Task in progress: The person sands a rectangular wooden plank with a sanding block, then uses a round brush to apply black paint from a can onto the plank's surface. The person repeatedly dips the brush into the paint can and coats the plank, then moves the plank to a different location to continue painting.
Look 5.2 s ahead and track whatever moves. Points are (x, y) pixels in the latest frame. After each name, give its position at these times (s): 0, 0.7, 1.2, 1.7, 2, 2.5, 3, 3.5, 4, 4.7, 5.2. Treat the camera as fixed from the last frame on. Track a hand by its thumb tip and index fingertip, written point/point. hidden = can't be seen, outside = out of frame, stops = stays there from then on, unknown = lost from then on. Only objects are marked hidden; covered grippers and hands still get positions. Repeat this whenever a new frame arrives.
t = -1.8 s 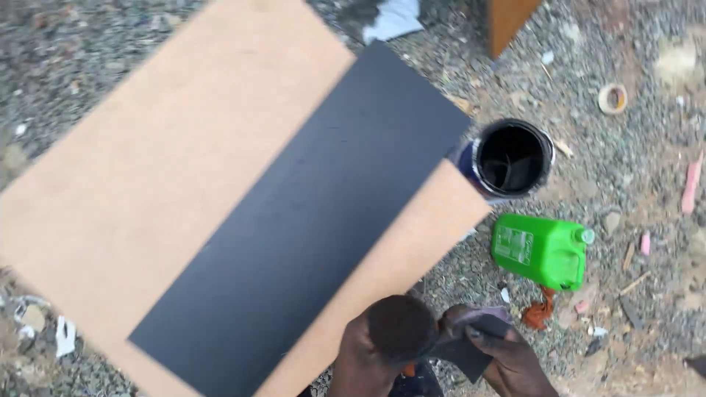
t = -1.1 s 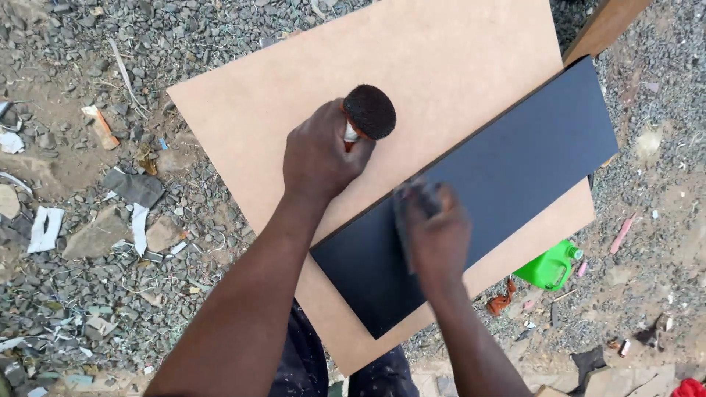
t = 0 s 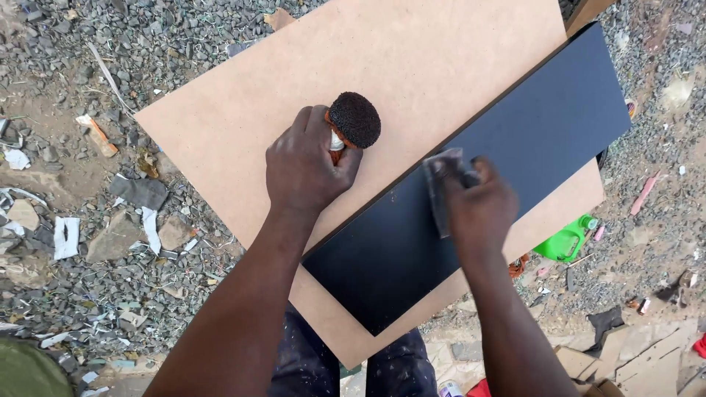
black rectangular wooden plank: (480, 174) (480, 174) (480, 174) (480, 174) (480, 174) (480, 174) (480, 174) (480, 174) (480, 174) (480, 174) (462, 176)
dark gray and purple sandpaper pad: (447, 185) (376, 242) (450, 251) (379, 281) (525, 126) (595, 96) (600, 127) (526, 184) (571, 90) (418, 58) (418, 58)
round orange brush with black bristles: (350, 126) (350, 125) (344, 123) (347, 125) (341, 124) (337, 130) (340, 131) (347, 134) (252, 221) (526, 290) outside
left hand: (347, 149)/(331, 122) (351, 145)/(332, 123) (349, 142)/(329, 125) (348, 142)/(332, 136) (345, 145)/(326, 131) (342, 143)/(325, 146) (347, 147)/(334, 125) (355, 156)/(340, 148) (277, 228)/(269, 206) (554, 317)/(519, 282) (404, 263)/(352, 301)
right hand: (441, 167)/(466, 175) (379, 242)/(398, 241) (453, 242)/(472, 262) (402, 317)/(380, 278) (495, 150)/(526, 113) (584, 90)/(628, 54) (591, 120)/(616, 92) (503, 199)/(530, 170) (575, 122)/(555, 112) (549, 317)/(494, 268) (669, 97)/(679, 85)

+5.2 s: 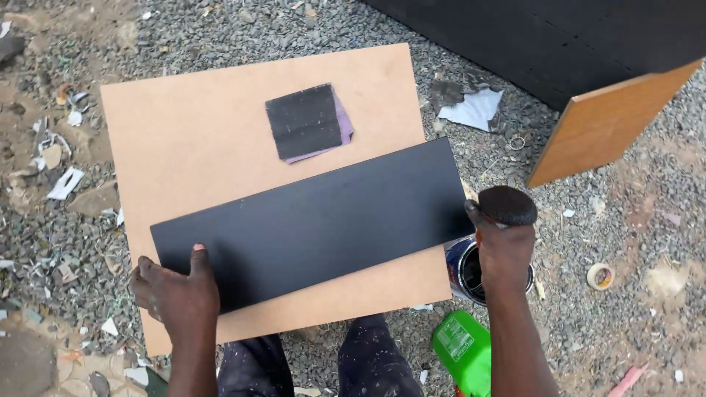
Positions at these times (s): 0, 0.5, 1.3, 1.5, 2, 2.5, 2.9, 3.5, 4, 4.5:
black rectangular wooden plank: (318, 224) (328, 205) (336, 193) stops
round orange brush with black bristles: (506, 210) (486, 106) (495, 287) (486, 272) (483, 258) (479, 271) (481, 277) (475, 261) (477, 281) (493, 283)
left hand: (197, 249)/(141, 262) (241, 297)/(198, 306) (466, 329)/(456, 320) (467, 318)/(455, 309) (478, 294)/(466, 281) (469, 285)/(460, 274) (470, 280)/(460, 275) (466, 282)/(458, 276) (467, 278)/(461, 271) (463, 298)/(461, 297)
right hand: (466, 205)/(483, 201) (447, 120)/(478, 91) (496, 291)/(496, 279) (492, 274)/(492, 275) (488, 260)/(485, 260) (491, 266)/(484, 265) (486, 274)/(484, 270) (485, 258)/(484, 261) (485, 273)/(477, 271) (496, 277)/(491, 268)

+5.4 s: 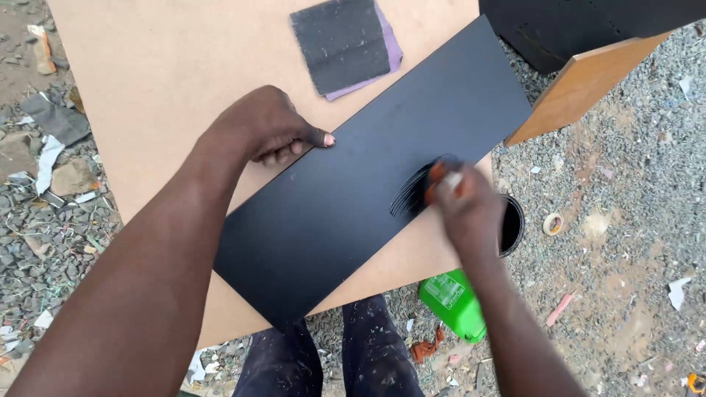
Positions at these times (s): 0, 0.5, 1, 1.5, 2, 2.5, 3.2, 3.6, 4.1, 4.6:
round orange brush with black bristles: (440, 182) (574, 77) (297, 308) (461, 153) (440, 158) (248, 298) (409, 151) (285, 320) (497, 224) (475, 213)
left hand: (327, 147)/(301, 154) (344, 134)/(294, 133) (341, 136)/(296, 131) (330, 133)/(286, 133) (319, 122)/(295, 128) (327, 128)/(279, 121) (314, 119)/(289, 123) (323, 99)/(271, 113) (485, 314)/(477, 301) (478, 286)/(466, 282)
right hand: (436, 183)/(434, 179) (577, 71)/(584, 63) (305, 328)/(303, 344) (467, 149)/(462, 141) (436, 160)/(443, 148) (243, 315)/(246, 324) (409, 141)/(426, 148) (281, 322)/(271, 317) (500, 226)/(503, 236) (480, 214)/(477, 212)

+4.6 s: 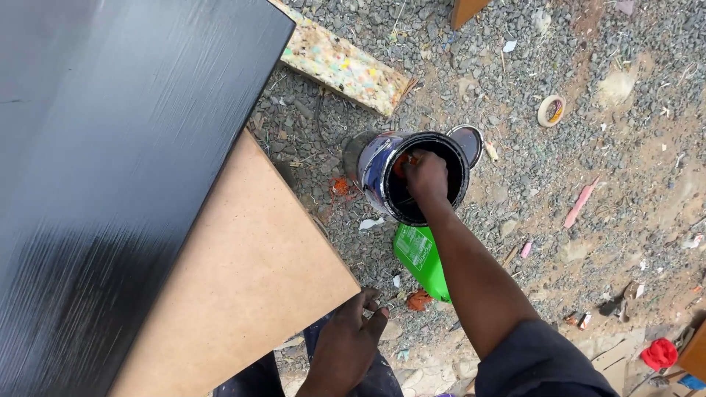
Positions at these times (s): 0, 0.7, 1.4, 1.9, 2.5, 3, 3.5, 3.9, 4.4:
round orange brush with black bristles: (404, 165) (413, 188) (424, 197) (200, 287) outside (126, 42) outside outside outside
left hand: (384, 311)/(379, 297) (406, 244)/(383, 215) (411, 249)/(391, 219) outside outside outside outside outside outside
right hand: (409, 165)/(407, 162) (418, 183)/(417, 177) (425, 185)/(419, 183) (206, 302)/(205, 232) outside (111, 28)/(112, 5) outside outside/(26, 290) outside

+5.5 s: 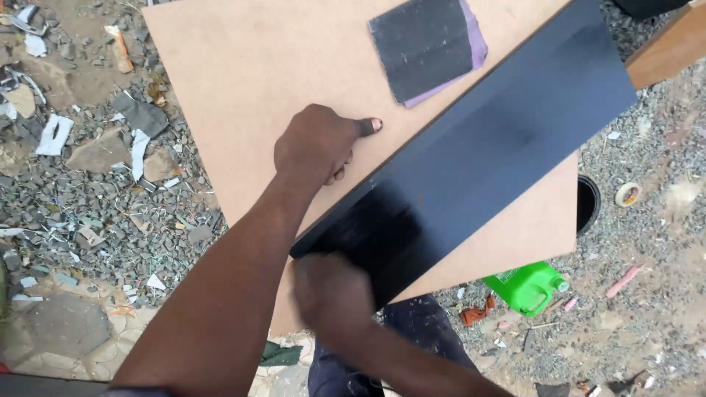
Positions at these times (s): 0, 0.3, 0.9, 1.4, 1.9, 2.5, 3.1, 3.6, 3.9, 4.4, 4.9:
round orange brush with black bristles: (300, 268) (478, 112) (278, 273) (590, 263) (548, 195) (558, 209) (572, 224) (559, 205) (548, 198) (561, 213) (539, 197)
left hand: (379, 124)/(349, 161) (381, 120)/(344, 157) (355, 81)/(344, 153) (449, 197)/(436, 238) (568, 267)/(553, 257) (561, 230)/(535, 220) (537, 238)/(525, 225) (524, 241)/(519, 229) (530, 242)/(522, 231) (543, 235)/(530, 225) (548, 233)/(536, 224)
right hand: (305, 280)/(307, 300) (484, 113)/(480, 102) (280, 297)/(280, 311) (600, 266)/(605, 262) (551, 198)/(551, 200) (569, 204)/(560, 202) (573, 217)/(573, 218) (567, 203)/(566, 200) (556, 199)/(556, 194) (559, 212)/(555, 206) (544, 197)/(543, 200)

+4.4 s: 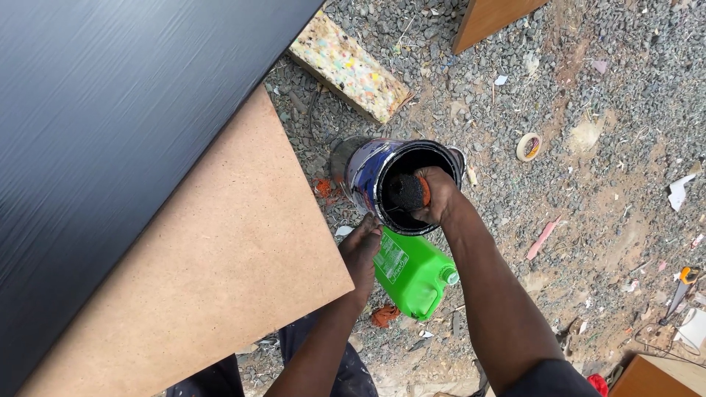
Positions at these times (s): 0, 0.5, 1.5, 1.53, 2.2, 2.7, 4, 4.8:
round orange brush with black bristles: (410, 192) (398, 171) (402, 196) (400, 197) (404, 209) (397, 172) (411, 192) (402, 203)
right hand: (405, 191)/(405, 182) (402, 170)/(404, 174) (403, 182)/(403, 178) (400, 183)/(402, 180) (411, 197)/(411, 199) (403, 171)/(407, 170) (420, 183)/(414, 177) (402, 188)/(405, 188)

